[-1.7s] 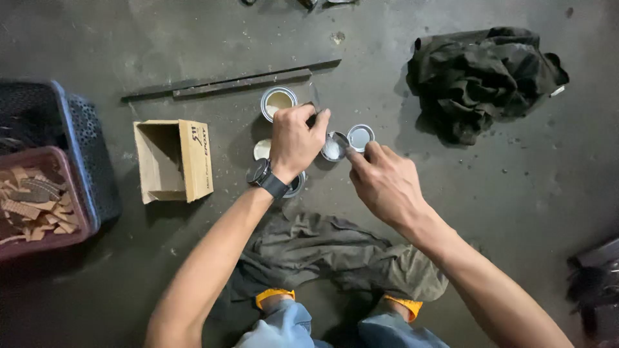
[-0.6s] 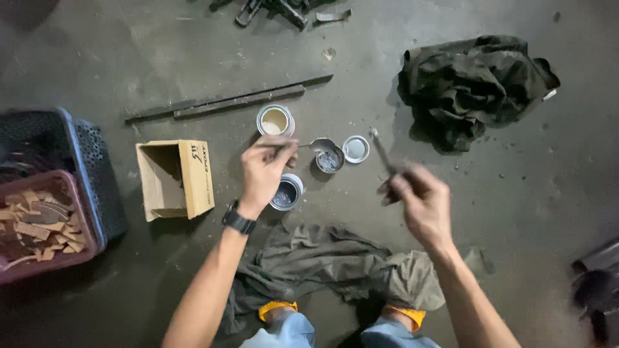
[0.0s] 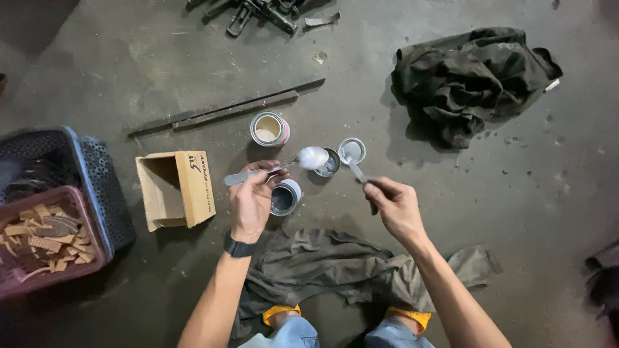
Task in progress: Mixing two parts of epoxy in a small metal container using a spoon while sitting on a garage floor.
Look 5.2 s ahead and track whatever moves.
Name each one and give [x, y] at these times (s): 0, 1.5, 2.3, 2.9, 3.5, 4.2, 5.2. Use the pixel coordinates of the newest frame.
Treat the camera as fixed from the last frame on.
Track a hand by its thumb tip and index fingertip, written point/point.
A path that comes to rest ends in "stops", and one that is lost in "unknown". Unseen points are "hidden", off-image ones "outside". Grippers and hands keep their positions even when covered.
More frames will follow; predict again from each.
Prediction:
metal spoon: [279, 168] [293, 165] [286, 152] [291, 144] [290, 144] [265, 161] [286, 164]
short flat metal stirring strip: [361, 177] [351, 180] [357, 190] [347, 188] [341, 195] [362, 182] [348, 171]
left hand: [261, 172]/[269, 164] [271, 174]/[278, 167] [275, 129]/[282, 130] [284, 126]/[291, 128] [282, 124]/[288, 125] [243, 155]/[257, 155] [249, 163]/[262, 162]
right hand: [366, 186]/[362, 185] [349, 183]/[346, 178] [355, 189]/[354, 186] [349, 191]/[349, 185] [341, 200]/[343, 195] [359, 186]/[357, 187] [350, 177]/[347, 176]

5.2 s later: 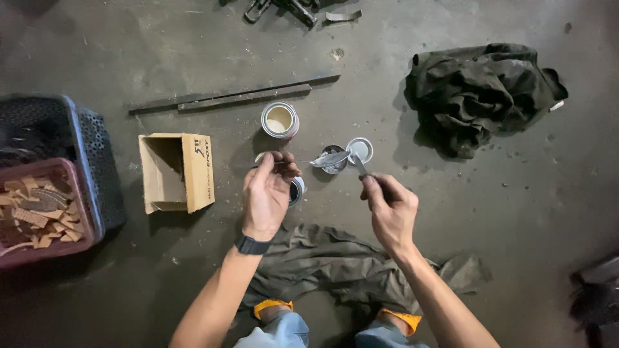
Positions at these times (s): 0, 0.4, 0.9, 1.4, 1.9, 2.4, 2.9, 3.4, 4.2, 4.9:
metal spoon: [304, 161] [305, 163] [301, 152] [319, 148] [309, 144] [323, 144] [328, 146] [329, 146] [332, 143] [328, 139]
short flat metal stirring strip: [365, 174] [365, 175] [371, 184] [359, 175] [359, 199] [366, 187] hidden hidden [343, 176] [339, 168]
left hand: [265, 156]/[279, 157] [272, 159]/[285, 160] [301, 130]/[301, 139] [323, 121]/[327, 132] [305, 110]/[312, 125] [331, 116]/[331, 131] [337, 118]/[333, 136] [336, 117]/[335, 135] [342, 114]/[337, 132] [336, 112]/[332, 130]
right hand: [367, 181]/[363, 179] [368, 181]/[363, 180] [378, 191]/[378, 185] [365, 183]/[367, 173] [360, 206]/[361, 197] [370, 199]/[375, 189] [367, 216]/[360, 198] [380, 192]/[370, 174] [367, 187]/[366, 174] [359, 192]/[358, 176]

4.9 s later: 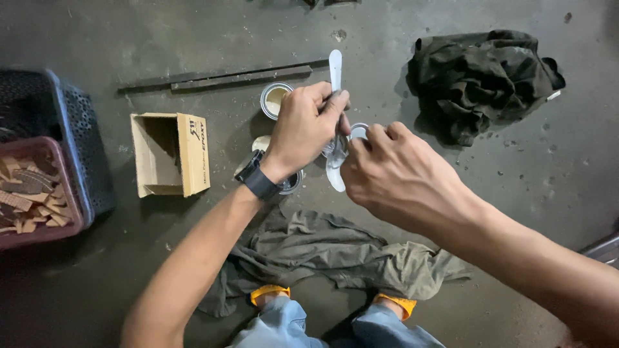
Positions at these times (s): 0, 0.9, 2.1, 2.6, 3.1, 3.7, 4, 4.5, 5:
metal spoon: [337, 124] [337, 121] [309, 120] [273, 139] [251, 137] [211, 161] [244, 190] [261, 183] [125, 185]
short flat metal stirring strip: [343, 155] [345, 147] [397, 123] [344, 143] [356, 151] stops
blue epoxy can with grey paste: [289, 181] [289, 181] [289, 181] [289, 181] [289, 181] [289, 181] [289, 181] [291, 174] [284, 193]
can lid with blue label: [360, 132] [360, 132] [360, 132] [360, 132] [360, 132] [396, 144] [275, 183] [284, 174] [266, 189]
left hand: [346, 94]/[340, 114] [348, 92]/[342, 112] [314, 92]/[317, 105] [270, 118]/[279, 129] [244, 119]/[257, 117] [217, 147]/[228, 141] [270, 172]/[263, 168] [285, 178]/[276, 172] [161, 156]/[132, 155]
right hand: [368, 180]/[368, 163] [368, 181]/[372, 167] [419, 131]/[413, 122] [353, 158]/[348, 150] [381, 166]/[383, 120] [402, 156]/[406, 127] [301, 201]/[302, 167] [299, 176]/[307, 153] [300, 213]/[281, 161]

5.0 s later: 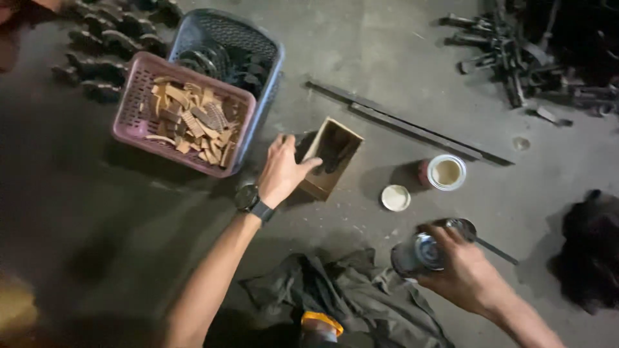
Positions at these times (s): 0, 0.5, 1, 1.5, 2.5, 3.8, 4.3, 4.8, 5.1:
metal spoon: [276, 166] [287, 174] [283, 181] [348, 198] [393, 191] [301, 171] [418, 242] outside outside
blue epoxy can with grey paste: [418, 255] [329, 168] [340, 171] stops
can lid with blue label: [430, 251] [325, 166] [340, 168] stops
red epoxy can with cream paste: [442, 173] [442, 173] [442, 173] [442, 173] [438, 180] [323, 189] [329, 217] stops
can lid with red label and cream underside: [395, 198] [395, 198] [401, 207] [409, 217] [442, 180] [323, 188] [329, 216] stops
left hand: [318, 160]/[295, 146] [303, 173]/[299, 169] [305, 176]/[299, 172] [376, 184]/[377, 178] [421, 177]/[407, 175] [316, 163]/[307, 170] [296, 185]/[285, 180] outside [554, 292]/[580, 292]
right hand: [419, 281]/[422, 223] [331, 189]/[334, 155] [385, 204]/[395, 180] [393, 234]/[405, 201] [444, 185]/[463, 166] [338, 214]/[324, 175] [416, 259]/[413, 241] outside outside

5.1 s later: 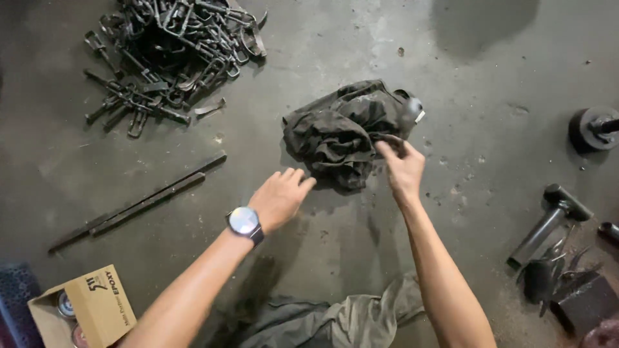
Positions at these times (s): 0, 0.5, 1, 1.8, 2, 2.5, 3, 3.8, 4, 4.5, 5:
metal spoon: [401, 135] [366, 138] [343, 188] [336, 213] [347, 232] [380, 217] [350, 219] [376, 209] [336, 202] [360, 248] [427, 124]
dark olive rag with white tag: [348, 130] [346, 128] [351, 133] [349, 132] [346, 132] [350, 138] [352, 138] [354, 136] [351, 143] [352, 139] [342, 133]
left hand: [298, 200]/[311, 182] [321, 196]/[317, 180] [287, 197]/[297, 196] [322, 187]/[319, 182] [315, 183]/[313, 175] [321, 201]/[323, 191] [320, 205]/[320, 205] [312, 195]/[317, 184] [330, 204]/[332, 198] [308, 176]/[313, 173] [325, 211]/[313, 209]
right hand: [384, 141]/[385, 138] [359, 150]/[363, 150] [348, 197]/[347, 194] [340, 227]/[341, 232] [352, 244]/[356, 249] [385, 232]/[378, 231] [356, 228]/[357, 229] [379, 217]/[374, 220] [342, 209]/[339, 215] [371, 259]/[371, 267] [404, 136]/[416, 127]

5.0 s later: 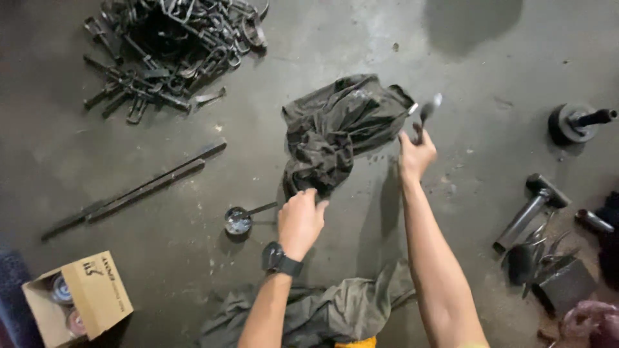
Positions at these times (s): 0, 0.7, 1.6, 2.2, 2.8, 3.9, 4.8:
metal spoon: [424, 121] [416, 108] [444, 233] [388, 233] [358, 235] [348, 221] [382, 267]
dark olive rag with white tag: [340, 128] [388, 86] [350, 167] [351, 160] [342, 172] [355, 156] [352, 157]
left hand: [323, 205]/[311, 203] [254, 183]/[262, 177] [284, 207]/[283, 208] [310, 228]/[313, 218] [305, 221]/[324, 211] [339, 216]/[345, 215] [338, 229]/[339, 225]
right hand: [402, 132]/[413, 123] [365, 121]/[365, 127] [406, 237]/[410, 235] [395, 246]/[391, 244] [363, 247]/[359, 241] [350, 237]/[344, 236] [394, 277]/[392, 272]

